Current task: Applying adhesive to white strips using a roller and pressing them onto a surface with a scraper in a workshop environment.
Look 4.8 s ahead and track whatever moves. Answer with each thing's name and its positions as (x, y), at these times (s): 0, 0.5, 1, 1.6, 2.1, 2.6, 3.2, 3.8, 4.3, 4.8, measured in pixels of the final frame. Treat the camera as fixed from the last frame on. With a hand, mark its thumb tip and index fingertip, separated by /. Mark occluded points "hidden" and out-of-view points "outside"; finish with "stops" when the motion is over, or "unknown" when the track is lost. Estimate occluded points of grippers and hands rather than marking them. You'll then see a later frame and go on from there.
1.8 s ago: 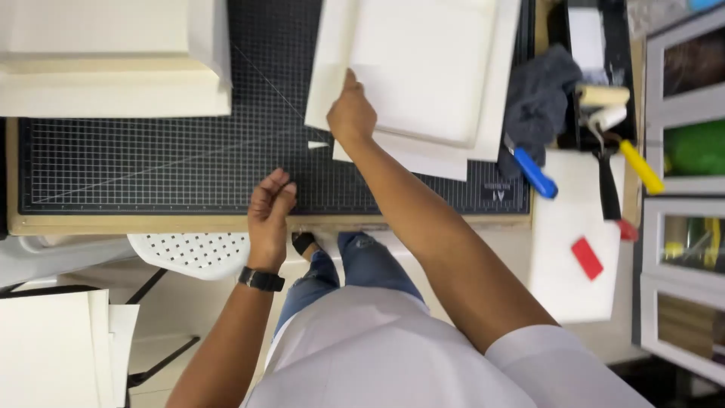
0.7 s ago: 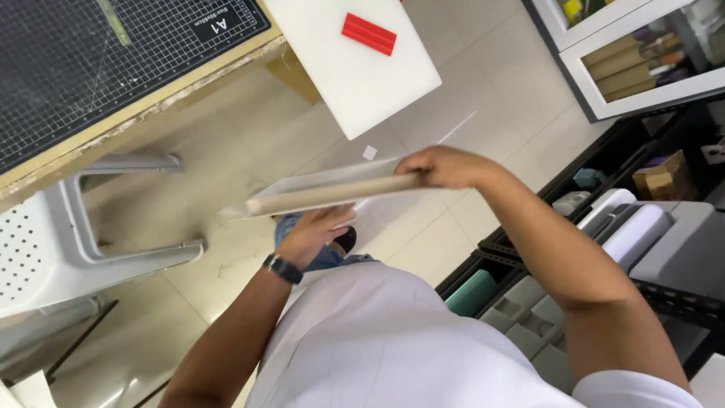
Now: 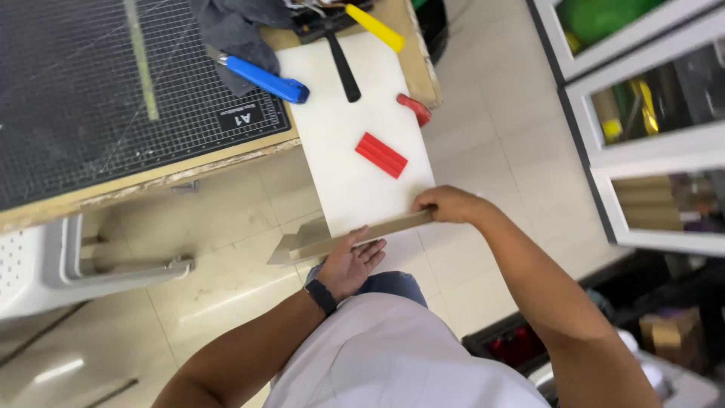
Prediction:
white paper-covered cardboard box lid: (357, 236) (373, 230) (374, 235) (384, 233) (389, 227) (396, 230) (390, 240) (384, 247) stops
yellow-handled glue roller: (355, 14) (355, 14) (355, 14) outside outside outside (418, 87) (470, 193) (478, 208) (486, 205)
red plastic scraper: (382, 155) (375, 151) (380, 140) stops
left hand: (367, 228)/(368, 233) (385, 220)/(375, 220) (397, 229)/(376, 226) (404, 221)/(368, 230) (413, 227)/(400, 228) (419, 227)/(384, 225) (398, 236)/(382, 240) (389, 243)/(386, 241) stops
right hand: (431, 218)/(414, 212) (390, 180)/(376, 165) (371, 55)/(371, 15) outside outside outside (452, 81)/(429, 73) (499, 187)/(485, 186) (501, 205)/(481, 198) (509, 203)/(489, 197)

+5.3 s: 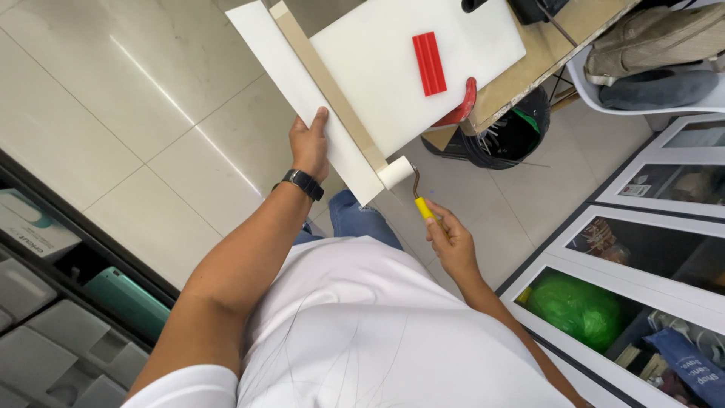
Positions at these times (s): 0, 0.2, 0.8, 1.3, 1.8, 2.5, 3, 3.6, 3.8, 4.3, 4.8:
yellow-handled glue roller: (418, 198) (401, 170) (392, 156) (358, 113) (316, 61) (329, 79) (309, 42) (315, 16) (306, 26) outside (298, 46)
right hand: (432, 221)/(427, 204) (414, 192)/(409, 175) (404, 180)/(402, 164) (371, 136)/(370, 116) (327, 85)/(326, 61) (343, 102)/(341, 79) (324, 67)/(321, 45) (328, 46)/(323, 21) (320, 53)/(315, 29) (346, 38)/(352, 8) (321, 85)/(300, 48)

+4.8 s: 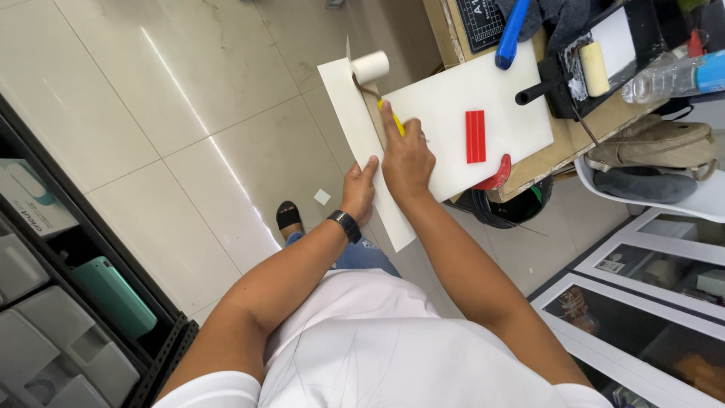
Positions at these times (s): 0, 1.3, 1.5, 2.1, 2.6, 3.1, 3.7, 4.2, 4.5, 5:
white paper-covered cardboard box lid: (373, 153) (373, 150) (371, 149) (373, 147) (373, 145) (374, 142) (385, 139) (407, 127) (411, 116) (409, 129)
yellow-handled glue roller: (382, 102) (421, 214) (403, 149) (422, 206) (434, 237) (444, 250) (588, 99) (602, 70) stops
red plastic scraper: (475, 136) (475, 136) (475, 136) (475, 136) (475, 136) (475, 136) (475, 136) (481, 123) (478, 114) (348, 173)
left hand: (374, 153)/(378, 163) (371, 151)/(377, 154) (373, 149)/(378, 152) (369, 153)/(375, 154) (370, 152)/(375, 153) (373, 148)/(377, 150) (399, 160)/(391, 145) (420, 169)/(405, 156) (406, 139)/(413, 135) (410, 125)/(432, 117)
right hand: (392, 138)/(385, 105) (430, 247)/(421, 219) (411, 184)/(402, 151) (429, 238)/(420, 212) (440, 268)/(433, 244) (451, 279)/(442, 256) (578, 115)/(596, 99) (480, 128)/(507, 119) (476, 117)/(497, 106) (367, 138)/(359, 150)

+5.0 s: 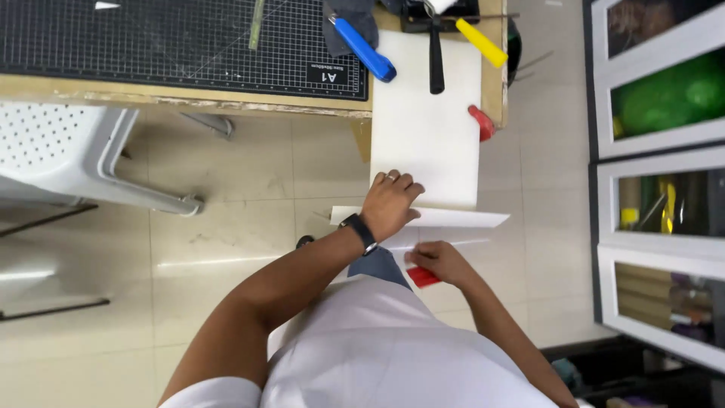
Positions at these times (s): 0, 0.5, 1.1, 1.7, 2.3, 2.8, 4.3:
red plastic scraper: (424, 275) (401, 252) (421, 250) (425, 244) (427, 239) (474, 229) (474, 217)
left hand: (416, 213)/(419, 192) (426, 221)/(421, 212) (419, 210)/(415, 203) (422, 212)/(417, 205) (395, 246)/(417, 221) (400, 233)/(421, 206) (396, 230)/(406, 190)
right hand: (410, 256)/(414, 264) (395, 229)/(400, 228) (420, 226)/(406, 232) (426, 211)/(415, 252) (427, 207)/(410, 235) (467, 233)/(492, 218) (473, 235)/(487, 217)

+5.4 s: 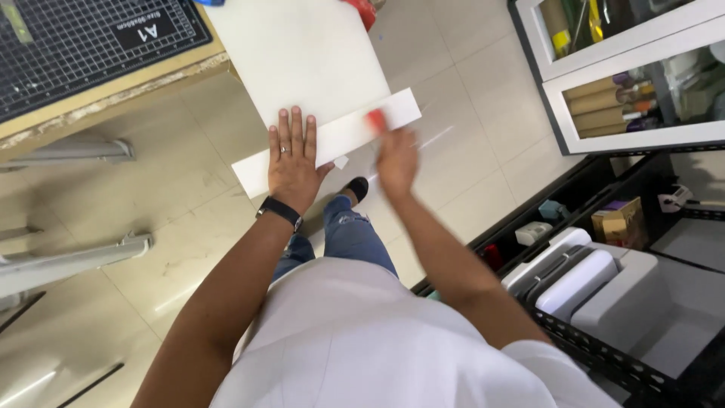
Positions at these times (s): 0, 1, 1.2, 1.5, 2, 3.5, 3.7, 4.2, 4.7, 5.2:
white paper-covered cardboard box lid: (327, 142) (328, 142) (340, 138) (359, 132) stops
red plastic scraper: (377, 121) (336, 143) (399, 116) (312, 153) (331, 143) (295, 174) (293, 170) (288, 172) (294, 183) (414, 115)
left hand: (334, 164)/(311, 118) (286, 195)/(214, 143) (296, 188)/(227, 138) (315, 176)/(253, 129) (307, 175)/(256, 134) (306, 180)/(257, 144) (306, 181)/(256, 143) (308, 180)/(258, 144) (306, 180)/(259, 146) (306, 180)/(253, 142)
right hand: (390, 140)/(386, 125) (345, 164)/(343, 134) (402, 133)/(406, 108) (324, 168)/(319, 142) (341, 159)/(333, 136) (306, 167)/(294, 167) (304, 162)/(294, 163) (300, 161)/(292, 165) (305, 170)/(300, 175) (415, 128)/(422, 104)

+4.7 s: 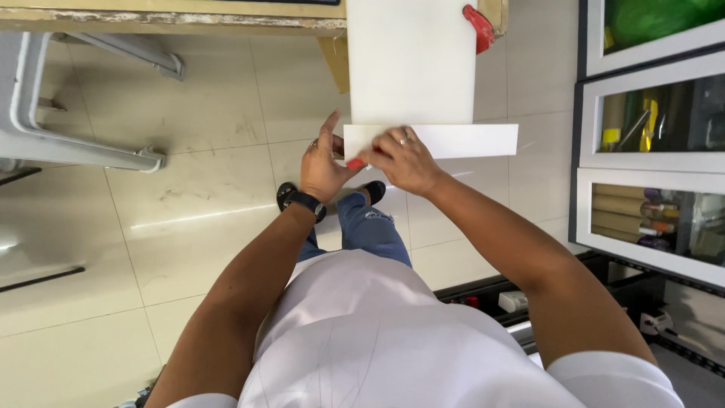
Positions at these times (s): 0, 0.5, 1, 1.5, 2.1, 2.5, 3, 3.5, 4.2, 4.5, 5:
white paper-covered cardboard box lid: (431, 141) (430, 141) (427, 143) (392, 143) stops
red plastic scraper: (356, 163) (486, 147) (475, 140) (415, 135) (453, 146) (453, 143) (492, 132) (477, 138) (476, 138) (473, 136) (460, 136)
left hand: (363, 165)/(336, 114) (364, 165)/(335, 109) (362, 167)/(335, 113) (322, 168)/(291, 112) (315, 172)/(284, 116) (314, 170)/(285, 115) (319, 172)/(292, 116) (423, 163)/(431, 149) (423, 161)/(429, 148) (422, 161)/(428, 147) (404, 160)/(403, 143)
right hand: (372, 156)/(363, 157) (482, 159)/(500, 141) (471, 154)/(483, 145) (411, 169)/(414, 154) (456, 164)/(458, 144) (456, 161)/(460, 140) (495, 146)/(500, 130) (487, 145)/(482, 136) (489, 143)/(480, 136) (488, 141)/(480, 134) (471, 141)/(462, 130)

